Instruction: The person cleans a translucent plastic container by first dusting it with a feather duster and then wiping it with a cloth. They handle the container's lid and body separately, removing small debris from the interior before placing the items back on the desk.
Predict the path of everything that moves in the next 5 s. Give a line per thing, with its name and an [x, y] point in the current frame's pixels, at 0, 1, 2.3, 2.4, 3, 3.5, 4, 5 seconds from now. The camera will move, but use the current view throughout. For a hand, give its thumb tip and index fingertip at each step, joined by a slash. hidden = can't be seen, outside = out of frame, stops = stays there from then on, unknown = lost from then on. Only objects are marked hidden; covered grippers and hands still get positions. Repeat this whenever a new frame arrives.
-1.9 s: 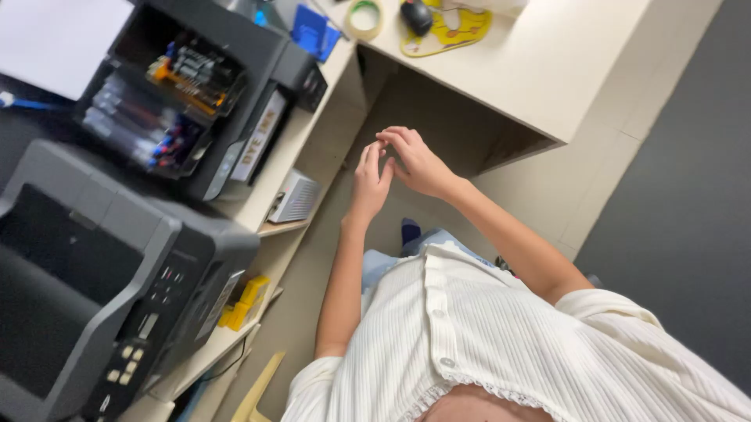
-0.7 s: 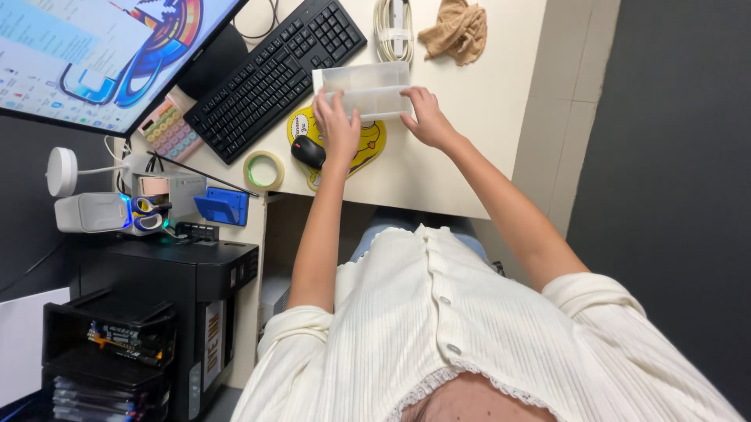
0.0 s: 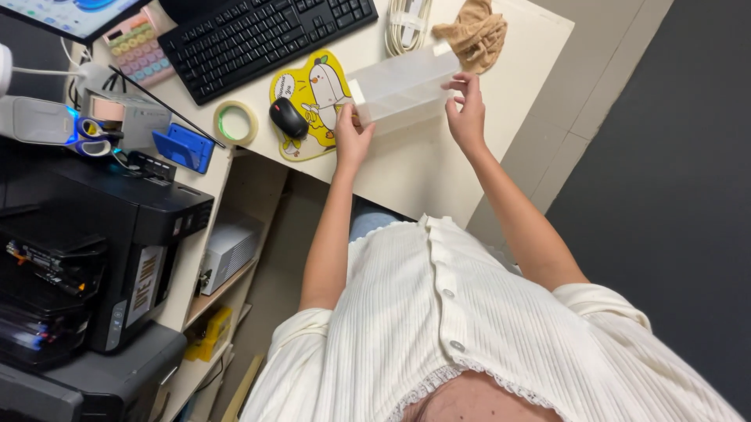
translucent plastic container: [404, 87] [401, 96] [404, 102] [402, 109] [405, 113] [407, 118] [403, 122] [412, 110]
left hand: [374, 125]/[359, 114] [369, 117]/[357, 111] [367, 128]/[352, 113] [366, 118]/[353, 104] [357, 118]/[357, 113] [354, 119]/[362, 122] [349, 100]/[358, 104] [319, 130]/[325, 123]
right hand: [451, 98]/[456, 76] [438, 82]/[440, 64] [431, 117]/[454, 101] [438, 112]/[458, 102] [455, 101]/[454, 88] [427, 110]/[440, 76] [444, 121]/[457, 102] [319, 145]/[303, 123]

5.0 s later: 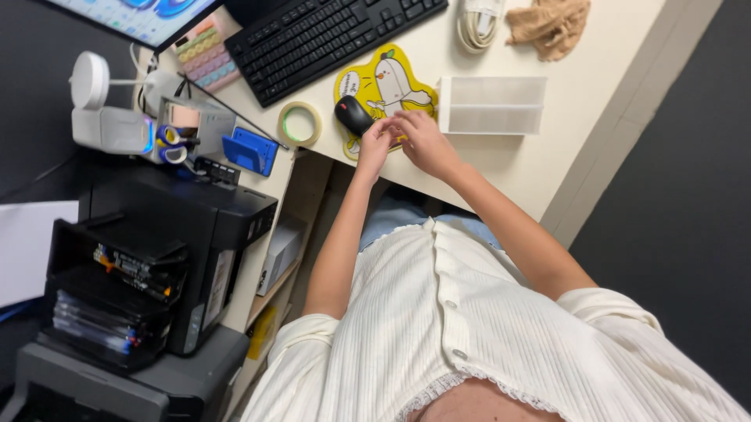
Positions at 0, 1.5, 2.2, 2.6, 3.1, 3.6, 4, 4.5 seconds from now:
orange feather duster: hidden hidden [516, 376] [516, 376] [516, 376] [511, 349] [521, 383] [635, 315]
left hand: [393, 127]/[398, 120] [432, 111]/[435, 98] [593, 247]/[606, 239] [550, 365]/[560, 364] [484, 368]/[492, 365] [468, 340]/[475, 331] [494, 367]/[496, 358] [569, 336]/[574, 319]
right hand: [405, 143]/[392, 120] [438, 114]/[441, 76] [590, 255]/[632, 243] [551, 376]/[587, 388] [487, 371]/[500, 384] [473, 347]/[477, 348] [494, 376]/[495, 370] [552, 329]/[563, 324]

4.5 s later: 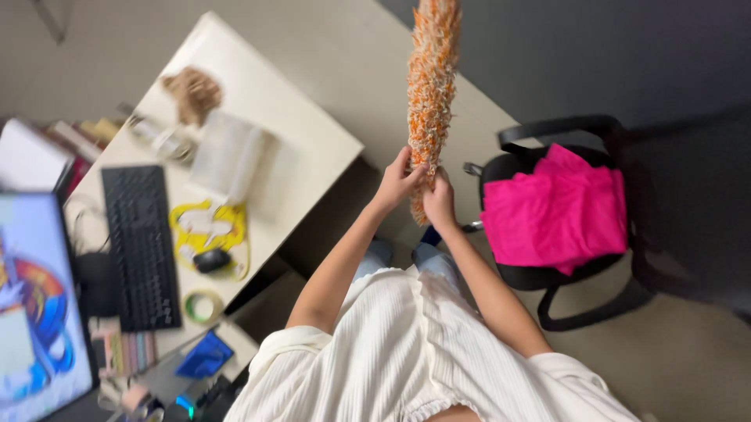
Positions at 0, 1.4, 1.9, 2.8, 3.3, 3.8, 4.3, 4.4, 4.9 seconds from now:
translucent plastic container: [229, 158] [231, 149] [249, 109] [242, 123] [215, 138] [195, 154] [167, 141] [161, 137] [153, 140]
orange feather duster: [431, 100] [250, 113] [202, 142] [240, 86] [285, 88] [284, 124] [250, 123] [263, 99] [265, 102]
strip of masking tape: hidden hidden [224, 72] [234, 98] [239, 115] hidden hidden hidden hidden
left hand: [427, 165]/[420, 154] [213, 173]/[184, 171] [196, 153]/[234, 154] [201, 168]/[240, 152] [192, 191]/[164, 170] [205, 188]/[140, 141] [194, 173]/[117, 133] [183, 171]/[102, 137] [172, 183]/[92, 151]
right hand: [424, 176]/[425, 164] [295, 168]/[289, 156] [286, 171]/[276, 156] [298, 140]/[299, 123] [310, 126]/[309, 115] [351, 119]/[332, 113] [309, 139]/[305, 122] [316, 123]/[315, 107] [319, 111]/[324, 102]

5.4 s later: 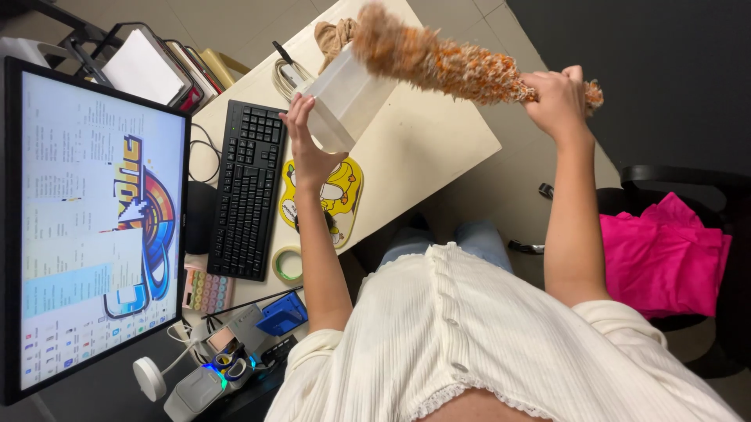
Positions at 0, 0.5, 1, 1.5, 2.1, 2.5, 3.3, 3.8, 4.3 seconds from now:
translucent plastic container: [349, 96] [347, 99] [349, 95] [431, 92] [596, 155] [683, 222] [618, 151] [417, 120] [376, 125]
orange feather duster: [467, 68] [502, 40] [445, 66] [492, 85] [643, 181] [686, 244] [696, 224] [696, 224] hidden
strip of masking tape: hidden hidden hidden hidden [642, 125] [739, 218] [684, 138] [459, 80] [404, 85]
left hand: [350, 146]/[312, 100] [352, 146]/[301, 105] [358, 131]/[290, 85] [386, 130]/[425, 136] [565, 163]/[551, 169] [665, 218]/[626, 217] [574, 157]/[553, 150] [375, 143]/[370, 144] [346, 148]/[337, 156]
right hand: [525, 95]/[518, 85] [520, 91]/[516, 84] [474, 129]/[467, 119] [508, 150]/[503, 134] [626, 233]/[640, 227] [662, 291]/[697, 291] [681, 147]/[693, 141] [464, 90]/[462, 81] [410, 93]/[414, 90]

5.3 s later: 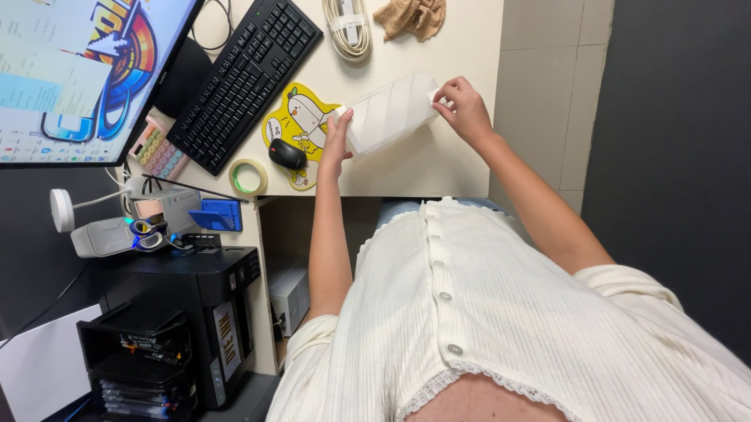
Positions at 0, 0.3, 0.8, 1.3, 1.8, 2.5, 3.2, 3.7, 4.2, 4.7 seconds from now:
translucent plastic container: [387, 113] [390, 112] [394, 104] [385, 100] [384, 99] [387, 102] [425, 71] [433, 69] [413, 74] [408, 88]
strip of masking tape: [434, 96] [435, 96] [434, 96] [433, 97] [432, 98] [448, 98] [454, 61] [460, 47] [421, 71] [421, 73]
left hand: [350, 113]/[341, 113] [352, 110]/[340, 112] [356, 103]/[346, 98] [415, 124]/[402, 80] [428, 121]/[423, 93] [421, 121]/[418, 85] [437, 95]/[424, 55] [445, 93]/[403, 64] [431, 100]/[394, 45] [419, 114]/[389, 64]
right hand: [434, 105]/[436, 99] [435, 104]/[440, 99] [436, 95]/[443, 93] [432, 94]/[437, 88] [426, 103]/[436, 89] [461, 90]/[458, 92] [474, 45]/[473, 51] [489, 23]/[488, 29] [438, 45]/[440, 50] [444, 45]/[434, 53]

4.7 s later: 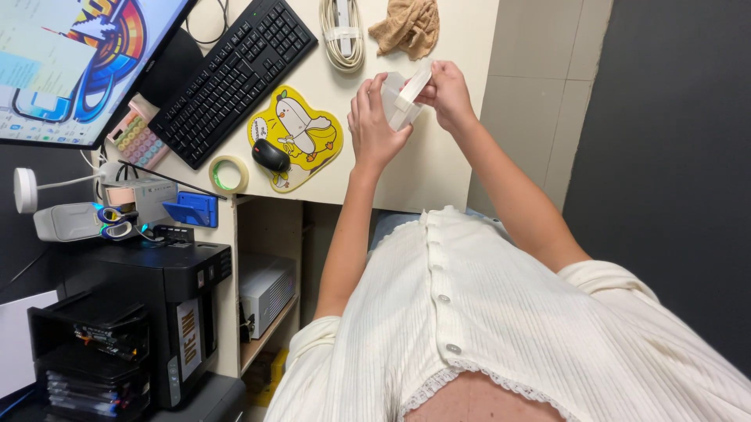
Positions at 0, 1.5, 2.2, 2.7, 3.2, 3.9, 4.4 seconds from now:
translucent plastic container: [399, 100] [399, 101] [399, 105] [403, 104] [398, 108] [404, 99] [423, 80]
left hand: [408, 126]/[382, 73] [405, 129]/[382, 74] [403, 131]/[385, 78] [405, 134]/[389, 79] [398, 143]/[379, 91] [417, 126]/[395, 71] [440, 97]/[430, 39]
right hand: [438, 61]/[428, 68] [478, 49]/[471, 47] [397, 102]/[423, 110] [428, 82]/[416, 88] [418, 109]/[415, 93] [416, 100]/[418, 106] [443, 80]/[445, 82]

